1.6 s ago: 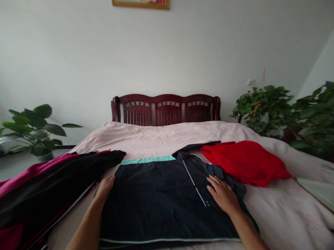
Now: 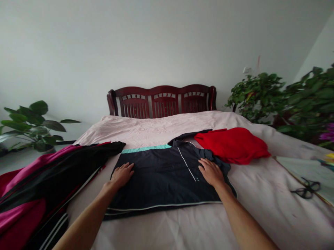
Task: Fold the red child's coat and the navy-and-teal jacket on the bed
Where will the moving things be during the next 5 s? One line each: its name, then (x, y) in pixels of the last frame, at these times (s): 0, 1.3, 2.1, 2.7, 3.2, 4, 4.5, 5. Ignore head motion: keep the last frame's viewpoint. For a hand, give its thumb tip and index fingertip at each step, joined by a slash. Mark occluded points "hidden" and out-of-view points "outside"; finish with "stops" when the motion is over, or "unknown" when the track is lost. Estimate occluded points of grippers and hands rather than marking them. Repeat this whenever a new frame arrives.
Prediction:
left hand: (132, 171)/(134, 165) (149, 198)/(152, 201) (148, 204)/(148, 205) (144, 200)/(145, 206) (147, 201)/(147, 202) (147, 200)/(149, 203) (144, 198)/(141, 207) (120, 189)/(120, 188)
right hand: (201, 166)/(198, 161) (164, 195)/(166, 200) (162, 199)/(162, 201) (162, 199)/(162, 206) (161, 199)/(162, 202) (162, 196)/(163, 201) (162, 199)/(164, 204) (168, 197)/(171, 205)

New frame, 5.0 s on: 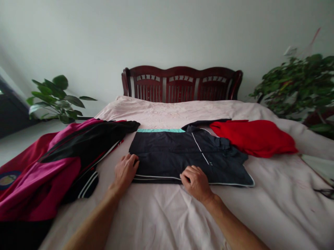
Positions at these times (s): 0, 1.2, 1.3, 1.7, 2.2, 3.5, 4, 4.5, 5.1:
left hand: (138, 160)/(137, 160) (139, 163)/(138, 154) (139, 163)/(138, 154) (138, 162)/(136, 153) (125, 158)/(125, 151) (140, 163)/(140, 159) (185, 168)/(184, 165) (177, 137)/(175, 139) (176, 132)/(173, 125)
right hand: (182, 173)/(184, 181) (203, 166)/(202, 158) (203, 166)/(203, 158) (195, 172)/(193, 163) (192, 163)/(191, 167) (207, 154)/(208, 148) (209, 148)/(209, 151) stops

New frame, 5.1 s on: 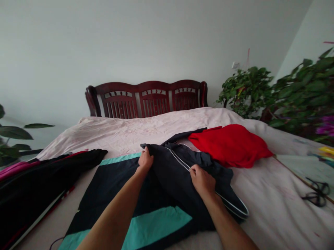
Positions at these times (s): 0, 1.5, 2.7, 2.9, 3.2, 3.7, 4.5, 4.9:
navy-and-teal jacket: (157, 194) (161, 192) (164, 192) (165, 191) (164, 192) stops
left hand: (152, 154)/(148, 146) (88, 202)/(88, 193) (112, 195)/(114, 191) (112, 196)/(115, 193) (111, 195)/(115, 194) (106, 192)/(109, 201) (87, 200)/(92, 190) (96, 204)/(103, 191)
right hand: (192, 169)/(192, 171) (194, 170)/(192, 164) (124, 187)/(125, 186) (124, 186)/(125, 185) (121, 182)/(123, 178) (125, 180)/(123, 178) (118, 199)/(116, 188) (117, 200)/(115, 189)

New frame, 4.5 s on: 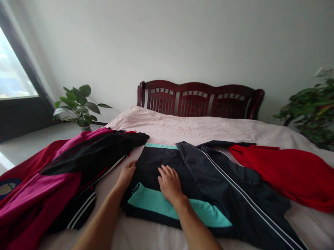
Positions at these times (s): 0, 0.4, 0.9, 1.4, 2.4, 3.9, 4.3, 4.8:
left hand: (139, 168)/(142, 162) (147, 172)/(151, 166) (152, 185)/(154, 173) (140, 182)/(146, 177) (134, 186)/(130, 186) stops
right hand: (160, 176)/(158, 168) (159, 177)/(158, 168) (161, 178)/(159, 168) (220, 189)/(211, 183) (227, 203)/(226, 203) (214, 202)/(209, 203) (213, 206)/(210, 206) (211, 211)/(203, 204)

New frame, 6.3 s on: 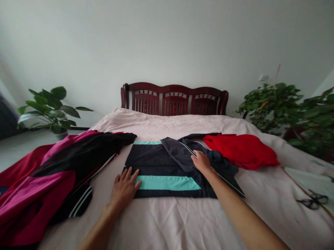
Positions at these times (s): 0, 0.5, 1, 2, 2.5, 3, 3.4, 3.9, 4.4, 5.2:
navy-and-teal jacket: (177, 168) (178, 168) (179, 170) (175, 171) (173, 170) (175, 170) (175, 171) (174, 171) stops
left hand: (139, 180)/(138, 170) (139, 180)/(138, 170) (153, 176)/(147, 162) (156, 169)/(149, 165) unknown
right hand: (193, 155)/(193, 151) (192, 155)/(190, 152) (187, 193)/(179, 191) (226, 189)/(215, 177) (225, 183)/(217, 173) (223, 180)/(218, 173) (225, 180)/(217, 173) (226, 183)/(218, 181) (227, 185)/(219, 181) (208, 183)/(203, 173)

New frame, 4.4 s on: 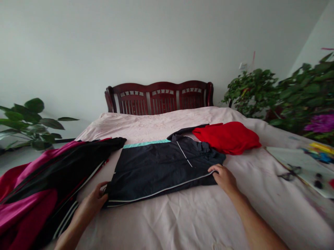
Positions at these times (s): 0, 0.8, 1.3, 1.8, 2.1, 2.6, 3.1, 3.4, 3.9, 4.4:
navy-and-teal jacket: (165, 169) (164, 170) (164, 170) (167, 169) (167, 169) (166, 169) (164, 165) (165, 164) (168, 166) (173, 164)
left hand: (108, 192)/(109, 183) (133, 191)/(132, 177) (135, 194)/(137, 179) (133, 194)/(134, 179) (121, 193)/(123, 179) (111, 198)/(113, 195) (140, 113)/(142, 109) (146, 97)/(150, 88) (186, 82)/(191, 63) (228, 95)/(246, 69)
right hand: (216, 173)/(209, 171) (198, 175)/(194, 166) (196, 166)/(192, 159) (173, 174)/(171, 165) (179, 173)/(178, 164) (182, 179)/(174, 178) (162, 196)/(157, 181) (179, 173)/(173, 175) (188, 169)/(182, 162) (199, 129)/(202, 119)

